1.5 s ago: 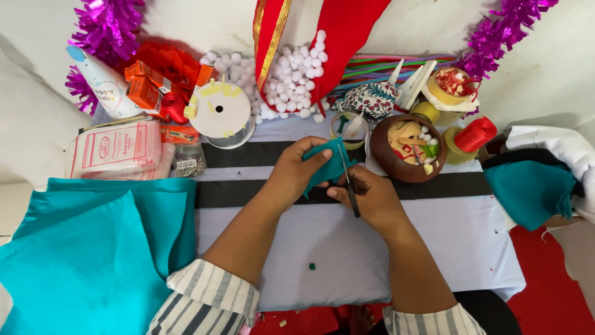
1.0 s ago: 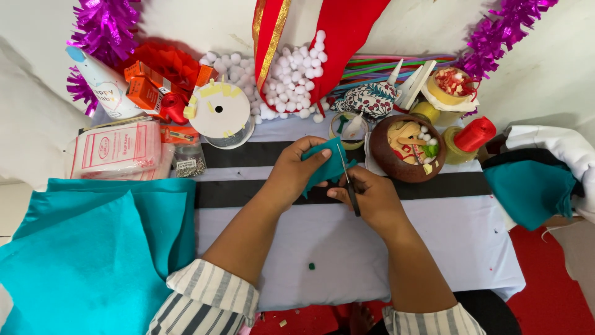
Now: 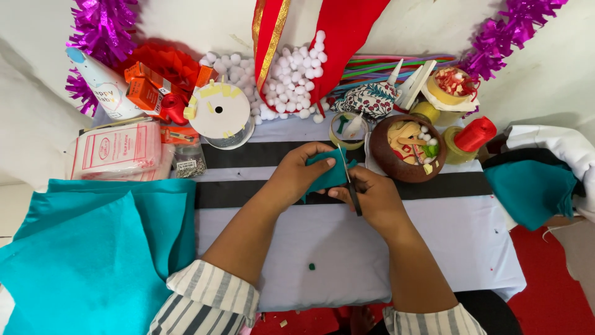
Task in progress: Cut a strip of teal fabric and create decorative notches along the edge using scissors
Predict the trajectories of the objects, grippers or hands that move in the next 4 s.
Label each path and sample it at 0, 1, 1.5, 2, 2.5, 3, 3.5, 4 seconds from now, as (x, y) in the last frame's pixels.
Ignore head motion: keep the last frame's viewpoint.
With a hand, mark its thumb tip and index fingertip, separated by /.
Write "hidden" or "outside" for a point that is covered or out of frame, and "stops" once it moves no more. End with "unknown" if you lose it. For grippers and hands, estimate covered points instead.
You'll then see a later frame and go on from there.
black-handled scissors: (351, 182) (378, 167) (376, 169) (356, 177) (347, 185) stops
small teal fabric strip: (329, 169) (339, 177) (341, 166) (322, 145) (326, 148) stops
left hand: (334, 162)/(338, 156) (325, 166)/(347, 158) (337, 167)/(346, 147) (312, 145)/(318, 125) (326, 154)/(326, 126) stops
right hand: (321, 190)/(330, 187) (354, 173)/(366, 163) (347, 176)/(362, 162) (332, 185)/(341, 178) (325, 192)/(333, 190) stops

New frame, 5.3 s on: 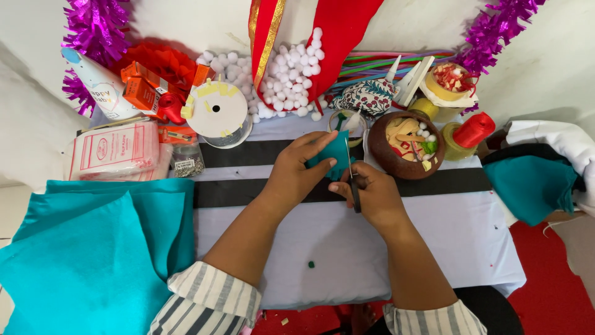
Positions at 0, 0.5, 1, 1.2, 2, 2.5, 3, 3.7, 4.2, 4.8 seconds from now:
small teal fabric strip: (333, 154) (335, 157) (335, 157) (334, 156) (324, 146) (323, 145) (323, 145) (331, 154) (334, 157) (332, 159)
left hand: (335, 160)/(337, 132) (340, 165)/(342, 136) (339, 165)/(341, 137) (336, 164)/(339, 135) (332, 156)/(329, 124) (330, 155)/(327, 122) (330, 155)/(327, 122) (340, 165)/(338, 132) (342, 167)/(342, 136) (337, 167)/(342, 139)

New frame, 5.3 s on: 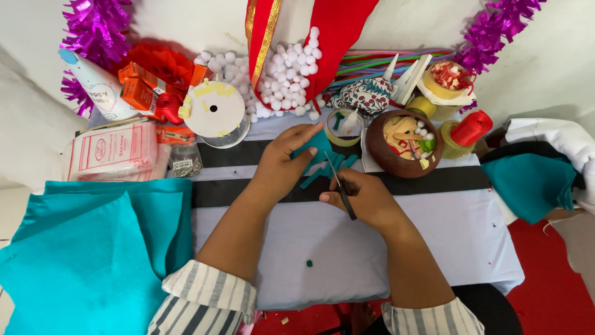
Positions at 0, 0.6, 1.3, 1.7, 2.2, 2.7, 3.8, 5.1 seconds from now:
black-handled scissors: (339, 185) (375, 161) (399, 156) (389, 158) (379, 160) (351, 180) (370, 165) (341, 184)
small teal fabric strip: (315, 146) (325, 173) (334, 171) (326, 164) (327, 180) (322, 192) (310, 147) (305, 144)
left hand: (314, 150)/(322, 123) (332, 173)/(330, 123) (312, 161)/(314, 125) (296, 143)/(306, 120) (319, 158)/(319, 137) (321, 173)/(330, 137) (311, 145)/(313, 131) (306, 140)/(305, 130)
right hand: (322, 196)/(332, 191) (346, 166)/(358, 155) (372, 155)/(387, 149) (361, 160)/(376, 152) (353, 162)/(365, 155) (332, 186)/(341, 162) (344, 168)/(357, 157) (322, 195)/(332, 188)

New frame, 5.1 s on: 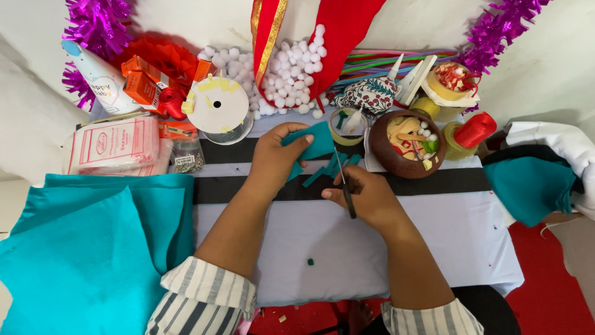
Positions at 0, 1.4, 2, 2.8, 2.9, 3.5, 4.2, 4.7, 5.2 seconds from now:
black-handled scissors: (345, 183) (346, 181) (346, 180) (347, 180) (349, 179) (350, 175) (353, 174) (372, 163) (345, 183)
small teal fabric strip: (311, 142) (320, 149) (320, 149) (322, 151) (324, 157) (327, 160) (320, 157) (328, 167) (314, 141)
left hand: (312, 139)/(311, 128) (322, 144)/(324, 134) (320, 145)/(321, 134) (323, 147)/(324, 135) (328, 153)/(331, 139) (333, 158)/(336, 144) (324, 150)/(326, 139) (335, 163)/(342, 155) (320, 145)/(318, 130)
right hand: (326, 194)/(336, 187) (326, 187)/(337, 185) (327, 190)/(338, 186) (327, 187)/(338, 183) (328, 184)/(340, 182) (325, 181)/(338, 181) (332, 182)/(342, 180) (344, 169)/(357, 157) (326, 191)/(335, 187)

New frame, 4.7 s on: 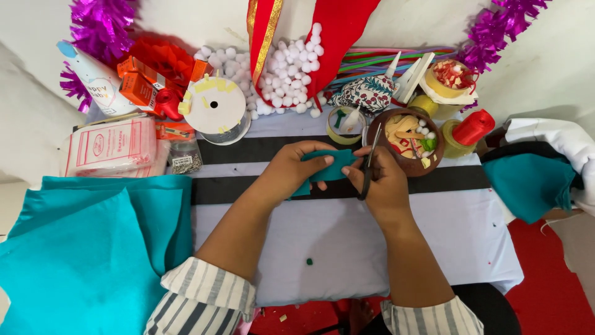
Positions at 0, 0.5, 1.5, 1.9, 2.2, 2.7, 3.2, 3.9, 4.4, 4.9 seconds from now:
black-handled scissors: (370, 162) (344, 182) (344, 181) (345, 180) (346, 180) (347, 177) (346, 176) (343, 180) stops
small teal fabric strip: (326, 166) (312, 141) (318, 148) (318, 149) (320, 157) (325, 161) (324, 160) (317, 152) stops
left hand: (333, 162)/(340, 154) (318, 144)/(316, 129) (325, 154)/(325, 138) (321, 143)/(324, 138) (325, 148)/(329, 146) (330, 151)/(335, 150) (329, 151)/(334, 150) (316, 137)/(325, 138) (318, 137)/(329, 144) (317, 136)/(328, 144)
right hand: (343, 168)/(355, 155) (324, 190)/(334, 186) (325, 190)/(334, 187) (324, 192)/(335, 187) (326, 187)/(336, 183) (322, 185)/(335, 180) (326, 187)/(338, 184) (323, 189)/(335, 187) stops

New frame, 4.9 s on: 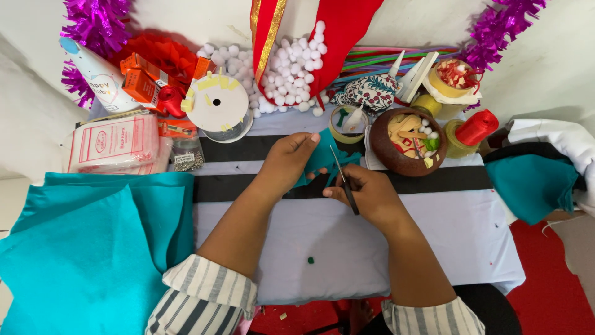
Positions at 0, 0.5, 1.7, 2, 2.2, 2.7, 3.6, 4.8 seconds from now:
black-handled scissors: (344, 181) (345, 181) (347, 178) (347, 177) (347, 176) (379, 160) (381, 161) (344, 181)
small teal fabric strip: (321, 154) (320, 154) (326, 164) (326, 164) (325, 164) (321, 157) (336, 161) (309, 125)
left hand: (319, 135)/(330, 143) (319, 136)/(330, 143) (332, 151)/(338, 160) (332, 151)/(338, 159) (330, 151)/(337, 157) (318, 158)/(328, 144) (334, 154)/(337, 143) (306, 128)/(298, 117)
right hand: (326, 191)/(336, 187) (326, 194)/(337, 190) (323, 186)/(336, 184) (323, 187)/(336, 186) (322, 189)/(334, 185) (353, 162)/(366, 151) (361, 164)/(372, 156) (326, 191)/(335, 184)

